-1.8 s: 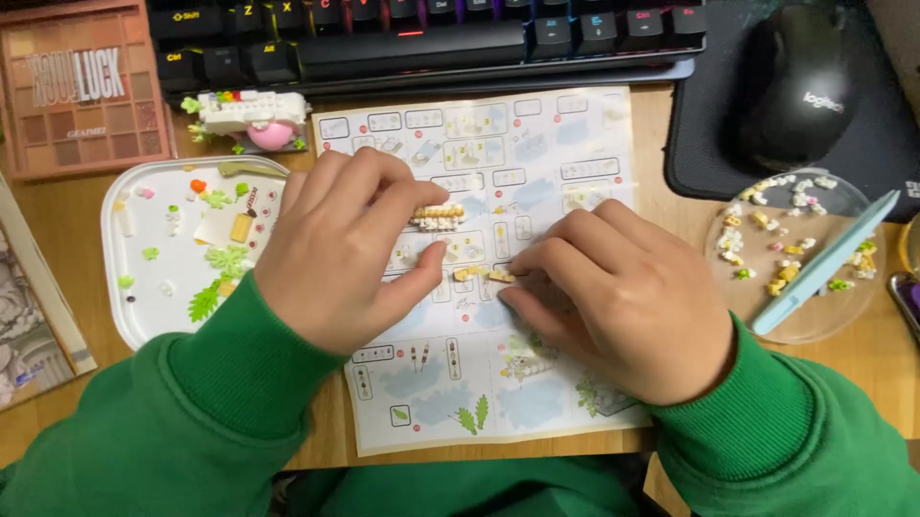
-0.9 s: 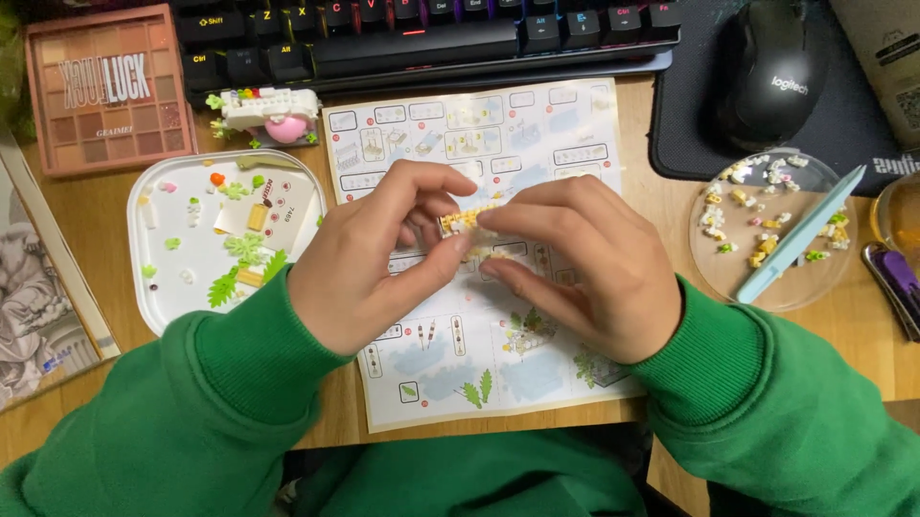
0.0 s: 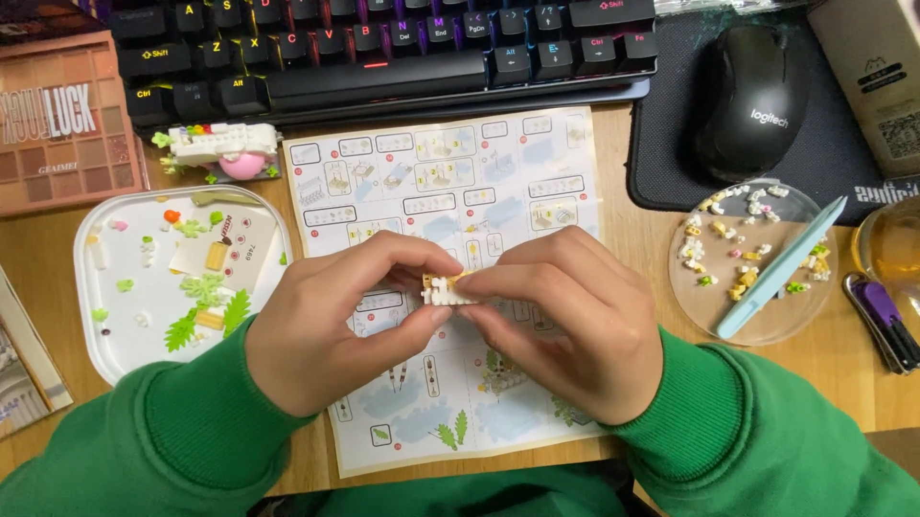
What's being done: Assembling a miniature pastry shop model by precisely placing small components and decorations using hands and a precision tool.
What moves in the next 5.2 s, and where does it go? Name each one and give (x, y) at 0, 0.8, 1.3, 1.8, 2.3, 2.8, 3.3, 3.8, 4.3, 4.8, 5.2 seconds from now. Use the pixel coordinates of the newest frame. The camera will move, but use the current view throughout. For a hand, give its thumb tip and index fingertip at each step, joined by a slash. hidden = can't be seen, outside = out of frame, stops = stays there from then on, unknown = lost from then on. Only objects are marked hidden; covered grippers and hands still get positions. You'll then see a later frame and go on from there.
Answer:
white and yellow brick assembly: (447, 289) (407, 225) (411, 233) (417, 237) (423, 246) (422, 248) (444, 288) (448, 294) (453, 287) (460, 277) (471, 274)
small tan brick piece: (441, 293) (441, 293) (443, 297) (487, 275) (501, 248) (492, 268) (479, 288) (479, 286) (476, 281) (472, 281) (477, 289)
left hand: (440, 311)/(451, 272) (403, 250)/(405, 216) (405, 255)/(416, 227) (410, 263)/(414, 214) (406, 269)/(422, 231) (407, 263)/(406, 216) (422, 285)/(453, 253) (426, 292)/(463, 252) (433, 300)/(461, 248) (434, 307)/(450, 240) (439, 318)/(456, 248)
right hand: (465, 306)/(468, 284) (460, 299)/(453, 263) (444, 304)/(442, 288) (482, 299)/(485, 241) (507, 263)/(487, 235) (509, 276)/(500, 265) (490, 307)/(495, 275) (488, 304)/(489, 275) (486, 292)/(488, 268) (483, 301)/(501, 243) (481, 302)/(490, 235)

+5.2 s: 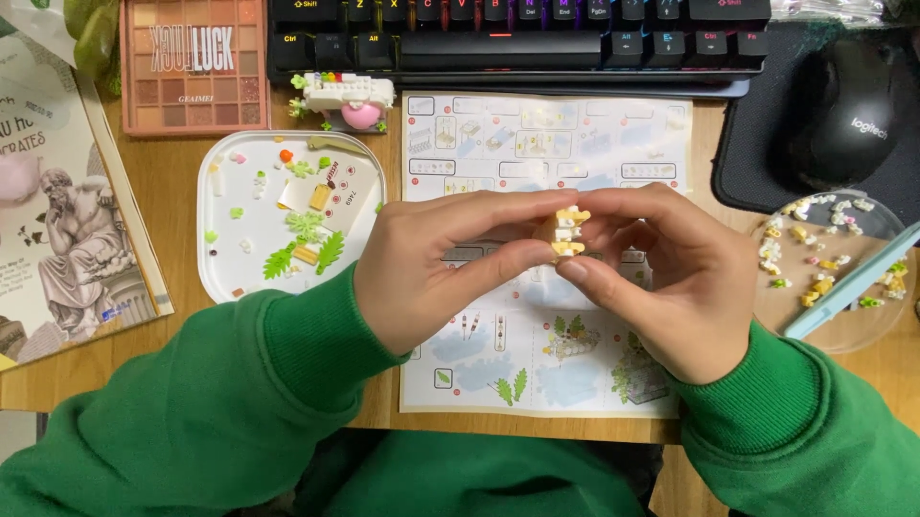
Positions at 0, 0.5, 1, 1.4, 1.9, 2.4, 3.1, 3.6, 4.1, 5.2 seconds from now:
white and yellow brick assembly: (569, 231) (571, 238) (525, 176) (524, 183) (543, 215) (544, 213) (532, 201) (533, 192) (553, 215) (557, 209)
small tan and white brick piece: (552, 258) (552, 258) (552, 258) (562, 239) (577, 233) (568, 259) (558, 293) (554, 253) (564, 232) hidden
left hand: (545, 261)/(571, 198) (547, 261)/(567, 208) (506, 185)/(520, 127) (501, 178)/(534, 144) (523, 211)/(556, 180) (528, 218)/(557, 181) (516, 208)/(540, 166) (517, 207)/(535, 156) (539, 232)/(555, 184) (542, 245)/(549, 158)
right hand: (566, 265)/(584, 202) (565, 270)/(581, 219) (569, 244)/(568, 222) (562, 245)/(562, 232) (579, 244)/(594, 222) (588, 231)/(593, 218) (575, 300)/(542, 282) (557, 264)/(563, 239) (579, 233)/(584, 224) (579, 234)/(593, 193)

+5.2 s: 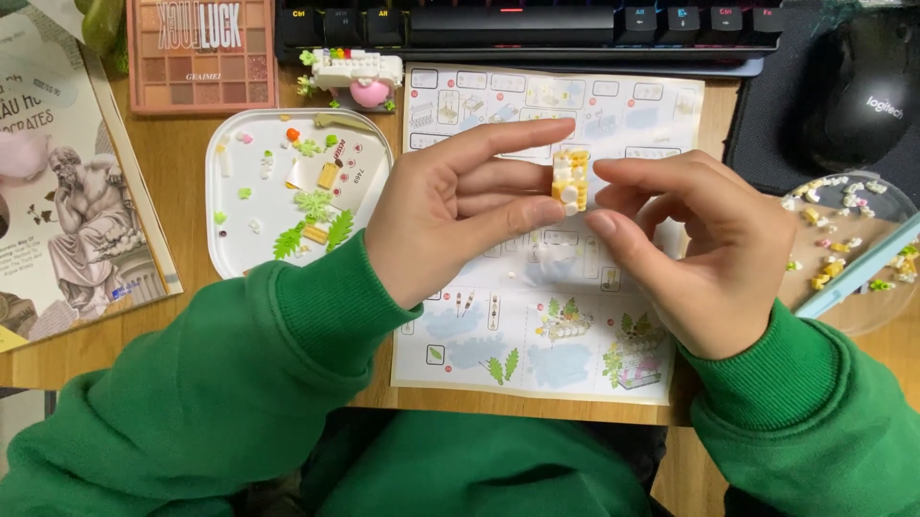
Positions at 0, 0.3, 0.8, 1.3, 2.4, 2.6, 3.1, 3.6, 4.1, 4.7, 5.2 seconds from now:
white and yellow brick assembly: (571, 181) (574, 187) (575, 187) (573, 181) (592, 205) (582, 203) (585, 193) (588, 203) (545, 210) (566, 172) (547, 160)
left hand: (555, 217)/(563, 129) (560, 230)/(569, 157) (562, 232)/(568, 159) (553, 208)/(545, 171) (565, 227)/(561, 207) (562, 222)/(565, 188) (559, 218)/(578, 164) (553, 208)/(572, 165) (519, 222)/(554, 176) (546, 194)/(572, 166) (525, 159)/(565, 162)
right hand: (592, 209)/(606, 167) (580, 222)/(595, 168) (582, 222)/(592, 175) (583, 221)/(600, 181) (580, 219)/(608, 172) (568, 224)/(608, 159) (580, 226)/(601, 169) (567, 235)/(595, 180) (543, 233)/(555, 186) (658, 176)/(665, 140) (648, 180)/(650, 154)

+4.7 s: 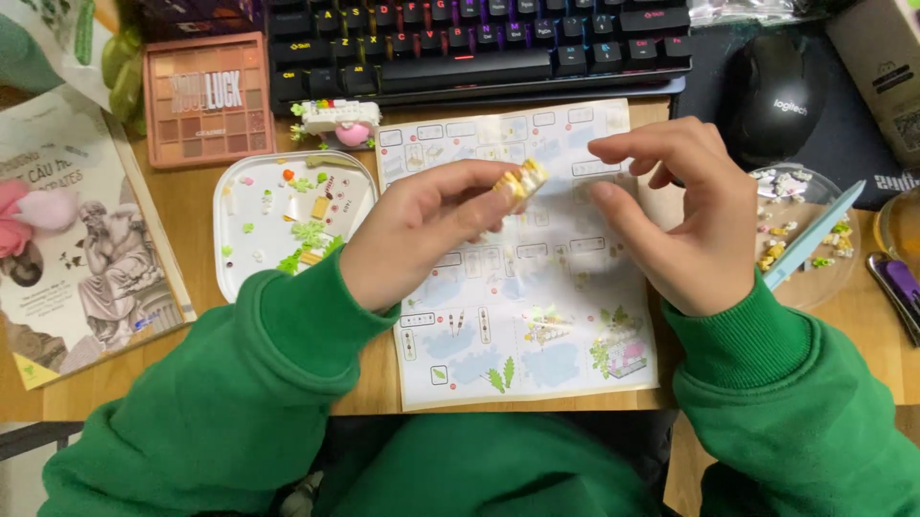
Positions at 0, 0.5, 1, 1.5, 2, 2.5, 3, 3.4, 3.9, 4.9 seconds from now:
white and yellow brick assembly: (520, 182) (502, 174) (487, 203) (484, 204) (484, 204) (473, 192) (447, 174) (446, 173) (443, 173) (448, 164)
left hand: (503, 202)/(527, 178) (481, 173)/(519, 175) (487, 222)/(489, 187) (481, 262)/(482, 168) (490, 227)/(503, 174) (471, 208)/(487, 169) (443, 190)/(459, 156) (443, 189)/(456, 154) (440, 190)/(454, 156) (426, 182)/(442, 149)
right hand: (598, 180)/(599, 150) (591, 183)/(590, 162) (607, 172)/(605, 155) (672, 179)/(663, 165) (560, 341)/(562, 274) (574, 307)/(604, 232) (566, 305)/(600, 228) (566, 303)/(609, 211) (567, 304)/(607, 210) (458, 286)/(461, 232)

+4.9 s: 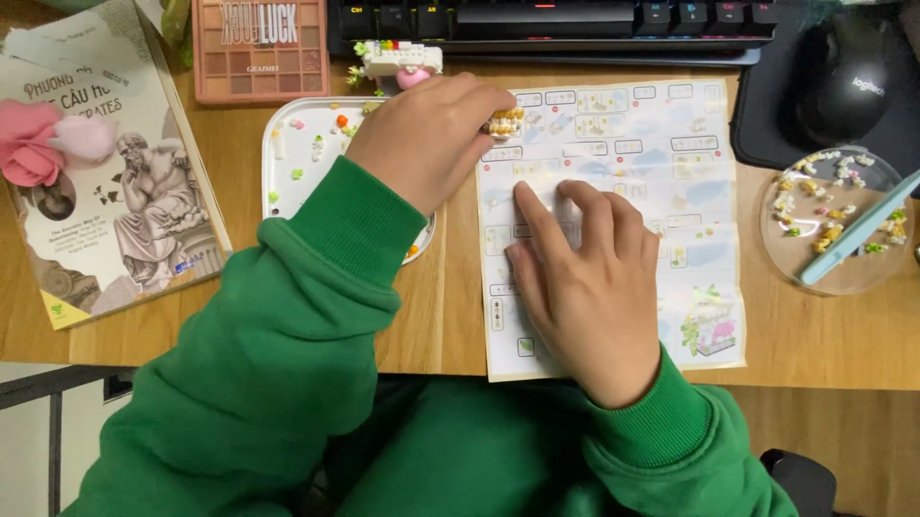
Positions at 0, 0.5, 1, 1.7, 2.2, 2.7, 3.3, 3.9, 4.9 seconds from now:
light blue tweezers: (862, 228) (862, 228) (862, 228) (885, 202) (773, 224) (645, 248) (475, 311) (463, 305) (444, 287)
white square tray of small parts: (323, 165) (323, 165) (323, 165) (323, 165) (348, 185) (372, 219) (363, 222) stops
left hand: (483, 140)/(505, 105) (461, 131)/(504, 97) (472, 176)/(494, 118) (336, 284)/(318, 248) (329, 272)/(325, 269) (354, 307)/(335, 317) (369, 306)/(344, 319) (367, 307)/(351, 316) (372, 307)/(353, 316)
right hand: (516, 247)/(526, 190) (521, 245)/(530, 192) (891, 284)/(900, 274) (864, 218)/(915, 187) unknown

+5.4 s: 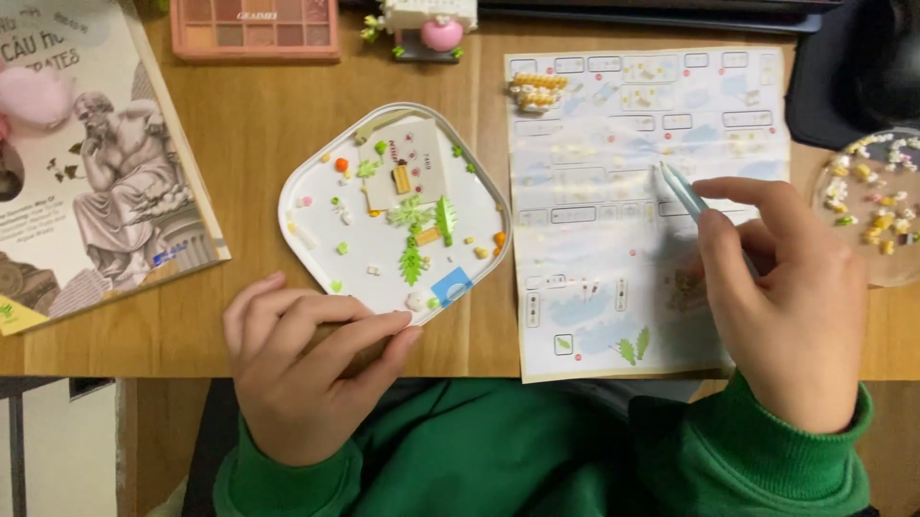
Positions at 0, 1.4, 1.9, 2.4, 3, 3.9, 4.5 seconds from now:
light blue tweezers: (700, 211) (707, 218) (786, 231) outside outside (918, 304) outside
left hand: (414, 318)/(398, 326) (418, 318)/(400, 318) (389, 310)/(373, 307) (545, 312)/(560, 296) (806, 286)/(777, 286) (752, 266)/(745, 244) (741, 264)/(737, 242)
right hand: (714, 220)/(692, 201) (733, 233)/(699, 195) (823, 256)/(799, 228) outside outside (893, 289)/(869, 266) outside

